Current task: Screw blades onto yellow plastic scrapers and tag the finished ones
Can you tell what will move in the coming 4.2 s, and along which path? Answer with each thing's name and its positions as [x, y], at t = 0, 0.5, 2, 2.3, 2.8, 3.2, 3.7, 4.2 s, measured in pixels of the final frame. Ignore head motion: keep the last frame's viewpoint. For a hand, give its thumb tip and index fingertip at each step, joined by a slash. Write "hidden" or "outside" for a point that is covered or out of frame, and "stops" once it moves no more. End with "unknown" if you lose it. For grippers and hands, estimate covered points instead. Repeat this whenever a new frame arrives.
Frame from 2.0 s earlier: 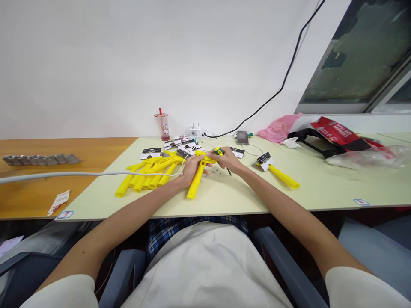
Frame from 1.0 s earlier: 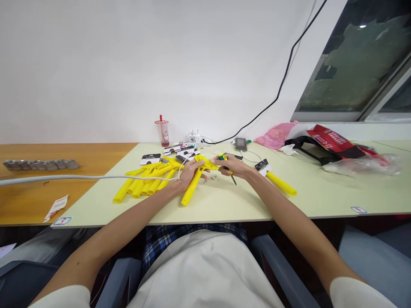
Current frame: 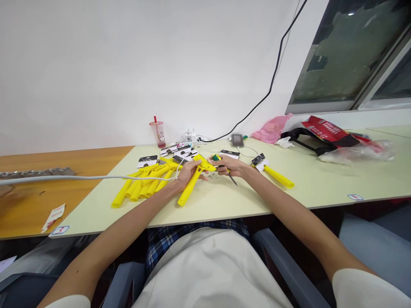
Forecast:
yellow plastic scraper: [195, 176] [196, 176] [200, 178] [200, 177] [202, 177] [201, 177] [201, 176] [207, 176]
green and yellow screwdriver: [221, 162] [221, 160] [219, 160] [219, 160] [220, 159] [220, 158] [222, 154] [231, 149]
left hand: [204, 160]/[204, 162] [204, 160]/[206, 162] [207, 162]/[206, 164] [205, 161]/[205, 163] [208, 162]/[208, 163] [210, 162]/[207, 164] [211, 163]/[208, 162] [211, 160]/[214, 158]
right hand: [208, 166]/[211, 162] [206, 162]/[214, 161] [204, 161]/[208, 162] [204, 160]/[208, 161] [206, 161]/[209, 161] [205, 160]/[210, 161] [208, 156]/[212, 157] [210, 152]/[215, 156]

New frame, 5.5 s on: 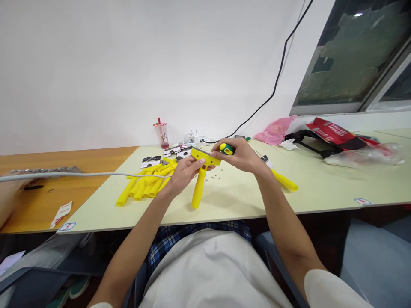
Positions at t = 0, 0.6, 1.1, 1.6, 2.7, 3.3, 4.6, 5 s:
yellow plastic scraper: [202, 175] [182, 156] [189, 162] [190, 166] [191, 166] [193, 171] [205, 170] [204, 178]
green and yellow screwdriver: [227, 150] [221, 170] [220, 172] [217, 169] [222, 171] [220, 156] [230, 155] [227, 160]
left hand: [209, 160]/[209, 159] [180, 140]/[181, 138] [189, 146]/[191, 143] [192, 149]/[194, 146] [195, 151]/[196, 151] [198, 154]/[199, 156] [211, 155]/[212, 157] [210, 163]/[210, 165]
right hand: [210, 152]/[214, 154] [221, 179]/[221, 176] [220, 181]/[219, 177] [215, 176]/[215, 174] [222, 181]/[224, 179] [209, 162]/[215, 165] [209, 157]/[218, 160] [209, 167]/[217, 168]

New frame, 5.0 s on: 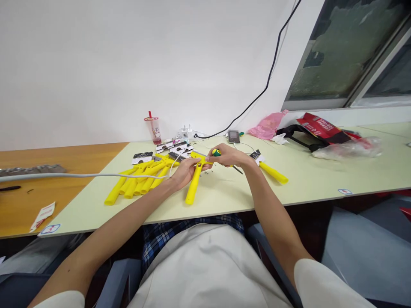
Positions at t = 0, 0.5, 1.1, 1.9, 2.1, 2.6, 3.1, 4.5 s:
yellow plastic scraper: [197, 174] [200, 173] [213, 153] [211, 162] [212, 166] [208, 171] [207, 171] [198, 146]
green and yellow screwdriver: [220, 155] [219, 153] [232, 138] [225, 144] [224, 146] [221, 151] [222, 151] [220, 147]
left hand: [203, 159]/[203, 160] [201, 154]/[204, 158] [202, 175]/[201, 174] [201, 172]/[197, 172] [200, 165]/[196, 166] [202, 155]/[198, 157] [200, 154]/[196, 153] [197, 163]/[206, 143]
right hand: [202, 162]/[210, 163] [202, 158]/[212, 161] [216, 130]/[224, 137] [208, 143]/[216, 146] [209, 148]/[215, 150] [207, 154]/[216, 159] [205, 153]/[214, 159] [200, 142]/[204, 145]

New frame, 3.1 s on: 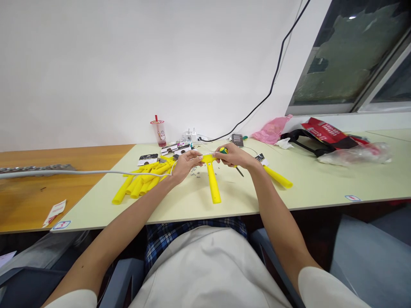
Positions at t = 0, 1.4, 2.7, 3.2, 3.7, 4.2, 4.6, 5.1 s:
yellow plastic scraper: [211, 174] [203, 149] [201, 176] [182, 189] [182, 189] [184, 188] [186, 191] [198, 195]
green and yellow screwdriver: [226, 154] [225, 150] [234, 148] [218, 149] [212, 157] [212, 157] [212, 145] [207, 150]
left hand: [205, 157]/[200, 156] [201, 165]/[211, 145] [206, 176]/[198, 159] [187, 185]/[177, 169] [186, 185]/[177, 168] [188, 183]/[179, 168] [189, 183]/[182, 176] [201, 188]/[195, 178]
right hand: [210, 156]/[219, 161] [205, 144]/[209, 147] [209, 147]/[209, 150] [210, 148]/[212, 145] [204, 157]/[207, 152] [204, 156]/[207, 151] [209, 142]/[213, 132] [203, 147]/[206, 133]

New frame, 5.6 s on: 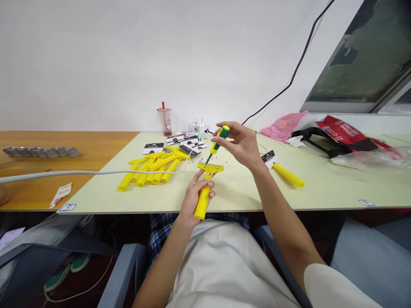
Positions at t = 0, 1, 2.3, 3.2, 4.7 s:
right hand: [213, 141]/[216, 127] [213, 141]/[215, 128] [209, 145]/[207, 125] [210, 145]/[211, 121] [210, 147]/[213, 124]

